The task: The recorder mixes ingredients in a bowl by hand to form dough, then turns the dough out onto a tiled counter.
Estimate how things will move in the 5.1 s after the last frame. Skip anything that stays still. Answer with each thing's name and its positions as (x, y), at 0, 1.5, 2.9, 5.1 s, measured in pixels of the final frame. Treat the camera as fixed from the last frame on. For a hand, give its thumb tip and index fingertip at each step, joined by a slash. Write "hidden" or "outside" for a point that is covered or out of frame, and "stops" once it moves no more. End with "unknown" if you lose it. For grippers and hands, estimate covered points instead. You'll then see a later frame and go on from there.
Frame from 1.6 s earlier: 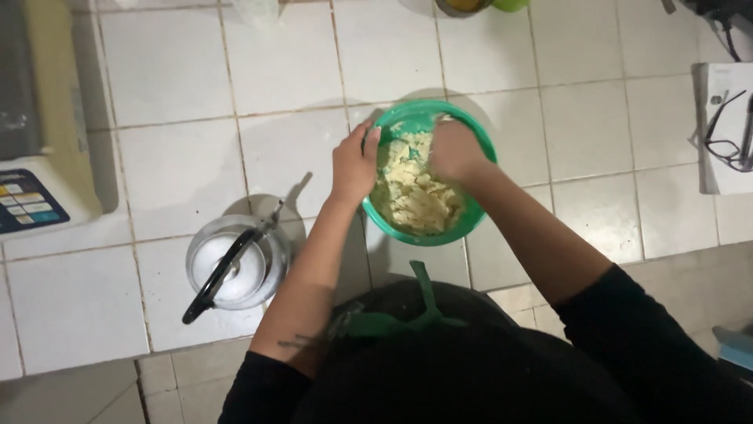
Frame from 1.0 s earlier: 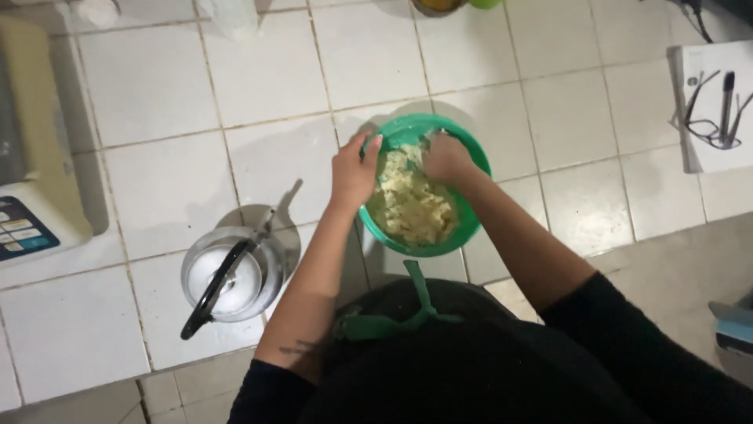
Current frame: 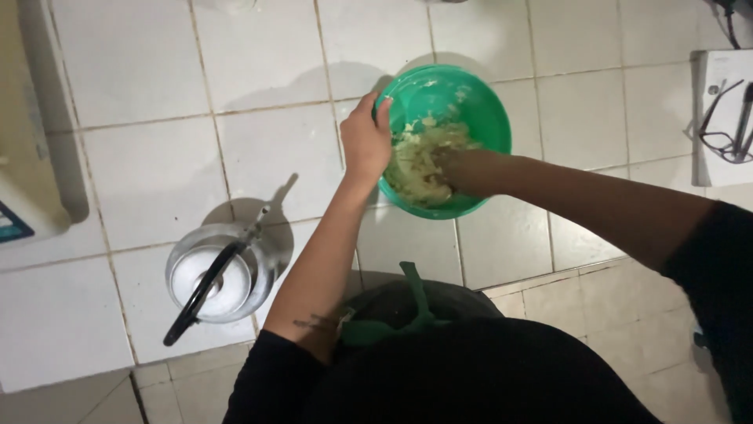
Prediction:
green plastic bowl: (441, 141) (431, 152) (428, 154) (525, 133)
crumbly yellow dough: (421, 165) (407, 163) (406, 146) (496, 135)
left hand: (383, 101)/(375, 93) (380, 132)/(370, 119) (369, 134)/(363, 125) outside
right hand: (444, 185)/(437, 177) (399, 144)/(384, 143) (406, 159)/(406, 140) (489, 123)/(505, 70)

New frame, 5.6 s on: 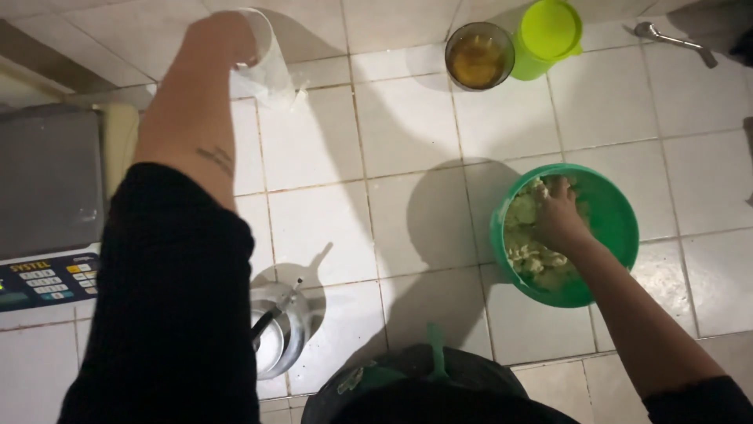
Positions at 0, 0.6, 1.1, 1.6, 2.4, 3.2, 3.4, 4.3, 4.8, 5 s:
green plastic bowl: (566, 234) (566, 234) (566, 234) (566, 234) (566, 234) (566, 234) (566, 234) (575, 242) (438, 242) (424, 243)
crumbly yellow dough: (538, 236) (538, 236) (538, 236) (538, 236) (538, 236) (538, 236) (538, 236) (566, 249) (512, 291) (484, 312)
left hand: (262, 21)/(261, 17) (372, 156)/(370, 131) (452, 241)/(473, 205) (369, 256)/(380, 242) (426, 171)/(428, 165) unknown
right hand: (528, 229)/(537, 182) (526, 226)/(531, 183) (530, 226)/(537, 180) (527, 226)/(537, 182) (530, 227)/(539, 183) (529, 222)/(549, 185) (536, 226)/(552, 185) (505, 261)/(521, 247) (516, 249)/(499, 226) (493, 229)/(470, 219)

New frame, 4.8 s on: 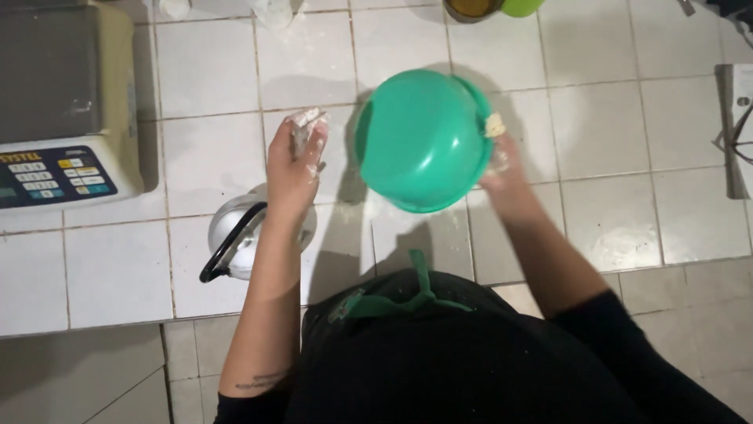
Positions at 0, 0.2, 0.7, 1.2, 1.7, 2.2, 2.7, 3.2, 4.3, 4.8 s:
green plastic bowl: (424, 140) (411, 151) (414, 127) (375, 104) (397, 129) (400, 119) (415, 138) (411, 126) (429, 134) (421, 136)
crumbly yellow dough: (494, 171) (468, 181) (364, 221) stops
left hand: (326, 130)/(325, 120) (317, 139)/(316, 128) (283, 129)/(280, 117) (344, 143)/(318, 123) (342, 178)/(312, 109) (341, 178)/(313, 130) (345, 176)/(331, 136) (348, 174)/(327, 124) (363, 165)/(354, 94) (356, 161)/(343, 88)
right hand: (496, 147)/(483, 128) (478, 139)/(457, 129) (496, 108)/(475, 101) (367, 213)/(357, 184) (397, 115)/(386, 102) (365, 143)/(359, 136) (400, 99)/(398, 90) (386, 145)/(380, 141) (383, 137)/(382, 129) (401, 111)/(399, 83)

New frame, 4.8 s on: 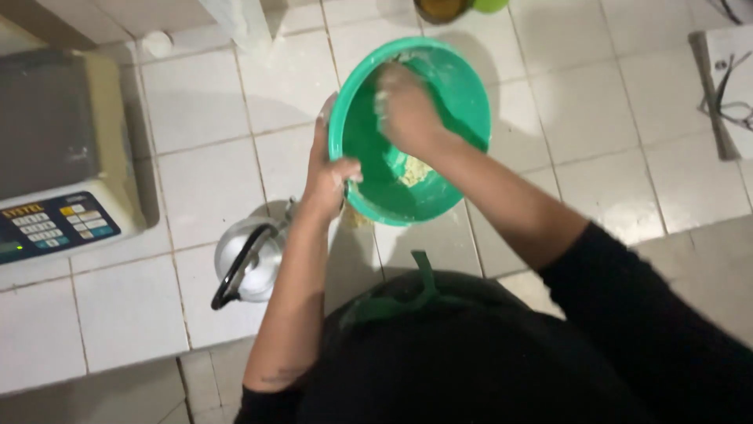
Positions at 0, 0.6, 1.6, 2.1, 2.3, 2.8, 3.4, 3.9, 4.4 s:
green plastic bowl: (409, 131) (396, 108) (382, 115) (390, 118) (403, 118) (400, 127) (397, 131) (405, 127) (418, 140)
left hand: (351, 163)/(330, 96) (355, 162)/(313, 95) (345, 159)/(302, 101) (341, 158)/(313, 103) (343, 155)/(332, 114) (333, 164)/(332, 144) (323, 168)/(319, 166) (307, 129)/(329, 122) (330, 129)/(348, 129)
right hand: (388, 112)/(383, 85) (364, 157)/(359, 130) (397, 85)/(402, 62) (394, 94)/(398, 73) (360, 123)/(345, 94) (357, 120)/(353, 110) (365, 109)/(339, 95) (365, 157)/(334, 159) (362, 173)/(368, 169)

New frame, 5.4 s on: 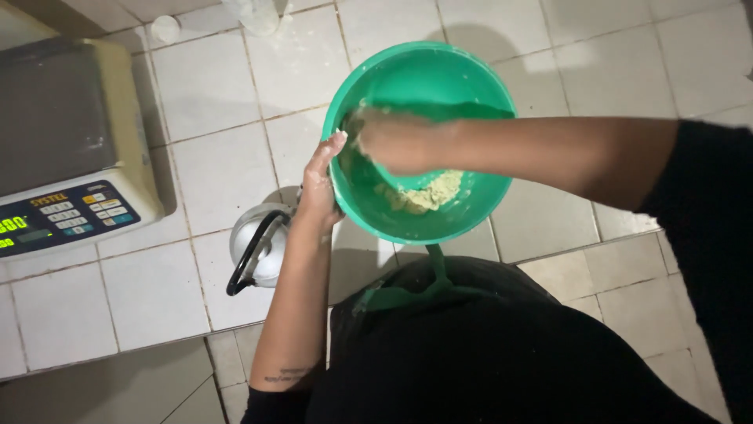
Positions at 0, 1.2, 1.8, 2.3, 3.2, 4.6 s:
green plastic bowl: (419, 143) (402, 132) (435, 91) (396, 81) (314, 84) (379, 112)
left hand: (337, 140)/(352, 134) (353, 156)/(321, 99) (424, 162)/(400, 89) (398, 162)/(367, 92) (325, 126)/(236, 89) (314, 159)/(288, 87)
right hand: (386, 154)/(377, 153) (421, 154)/(415, 137) (389, 128)/(375, 128) (395, 115)/(399, 92) (414, 123)/(424, 119) (347, 93)/(359, 87)

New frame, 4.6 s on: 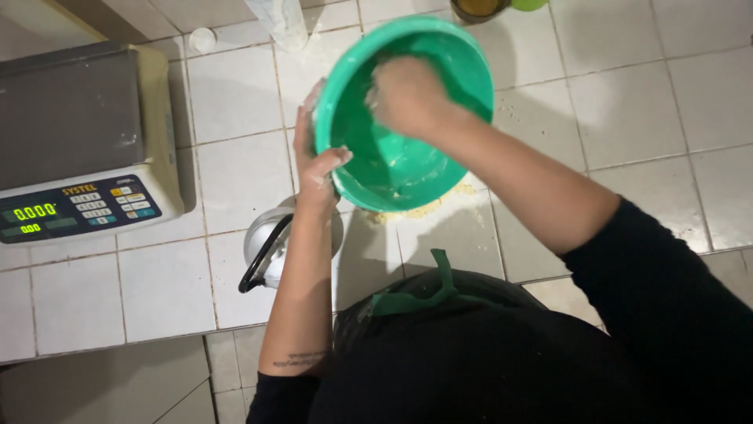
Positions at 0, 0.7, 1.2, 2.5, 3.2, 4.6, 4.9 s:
green plastic bowl: (404, 114) (412, 113) (412, 98) (396, 79) (397, 86) (412, 75) (403, 74)
left hand: (341, 152)/(322, 86) (357, 160)/(333, 86) (377, 145)/(337, 75) (379, 130)/(325, 71) (382, 136)/(323, 85) (390, 141)/(341, 66) (380, 140)/(330, 76)
right hand: (374, 98)/(385, 94) (415, 93)/(416, 67) (409, 147)/(402, 132) (387, 157)/(379, 154) (388, 148)/(374, 137) (421, 129)/(402, 104) (413, 155)/(403, 144)

